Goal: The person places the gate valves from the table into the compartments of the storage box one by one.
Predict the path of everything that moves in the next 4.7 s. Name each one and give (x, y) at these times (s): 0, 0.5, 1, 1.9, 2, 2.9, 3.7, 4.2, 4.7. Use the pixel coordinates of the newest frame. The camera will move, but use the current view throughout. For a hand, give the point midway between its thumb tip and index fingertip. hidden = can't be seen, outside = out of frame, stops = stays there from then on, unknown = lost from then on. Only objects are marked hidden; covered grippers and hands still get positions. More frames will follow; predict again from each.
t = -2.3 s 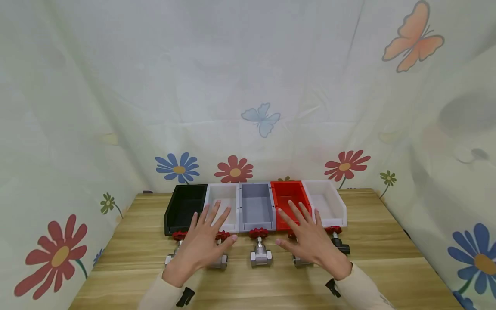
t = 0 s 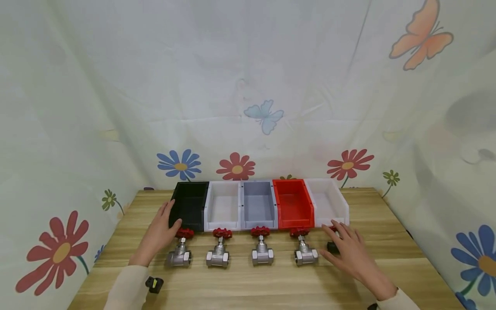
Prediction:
black gate valve with red handwheel: (336, 245) (336, 245) (336, 245) (337, 242) (337, 242) (338, 242) (339, 232) (339, 224) (338, 214)
right hand: (315, 236) (320, 241) (324, 246) (322, 245) (322, 245) (323, 247) (324, 236) (324, 229) (324, 220)

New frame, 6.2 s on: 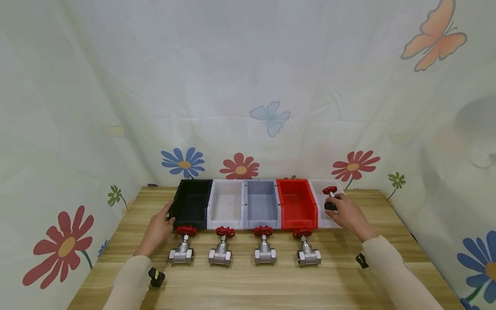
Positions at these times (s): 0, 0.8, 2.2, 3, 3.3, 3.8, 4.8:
right hand: (319, 205) (315, 204) (312, 206) (317, 210) (314, 216) (301, 232) (297, 243)

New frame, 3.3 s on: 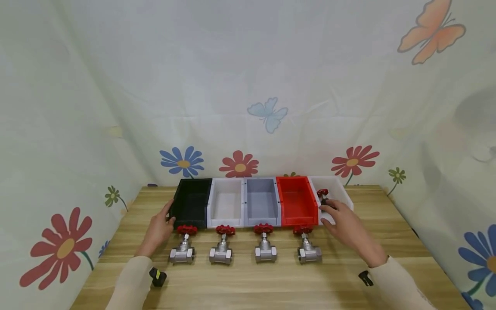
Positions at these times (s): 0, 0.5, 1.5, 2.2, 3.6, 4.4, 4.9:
silver gate valve with red handwheel: (308, 247) (308, 247) (308, 247) (306, 246) (306, 247) (308, 242) (311, 232)
right hand: (314, 213) (301, 229) (297, 240) (293, 249) (293, 254) (295, 249) (298, 240)

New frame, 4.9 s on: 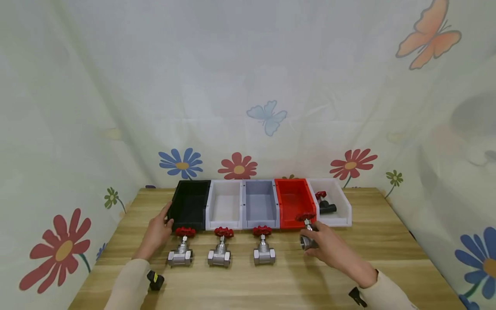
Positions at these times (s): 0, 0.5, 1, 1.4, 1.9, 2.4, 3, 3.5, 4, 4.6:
silver gate valve with red handwheel: (309, 234) (311, 217) (310, 207) (307, 200) (303, 195) (297, 195) (294, 199) (293, 201) stops
right hand: (297, 242) (296, 227) (296, 218) (294, 211) (290, 206) (285, 203) (282, 204) (280, 206) stops

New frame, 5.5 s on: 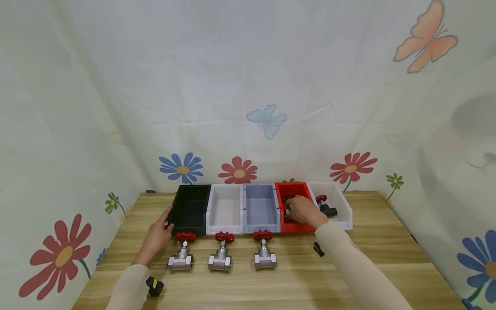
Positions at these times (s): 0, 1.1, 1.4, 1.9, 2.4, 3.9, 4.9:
right hand: (281, 209) (274, 211) (271, 217) (261, 231) (253, 245) (250, 259) (250, 260)

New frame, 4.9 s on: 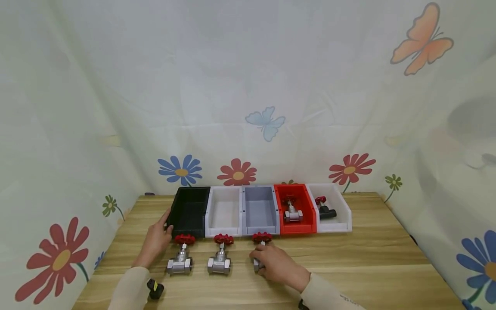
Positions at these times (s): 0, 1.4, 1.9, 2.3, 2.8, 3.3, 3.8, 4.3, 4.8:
silver gate valve with red handwheel: (263, 256) (262, 248) (262, 233) (262, 224) (262, 211) (260, 203) (260, 201) (259, 204) (260, 208)
right hand: (249, 262) (251, 258) (249, 243) (249, 233) (248, 219) (247, 213) stops

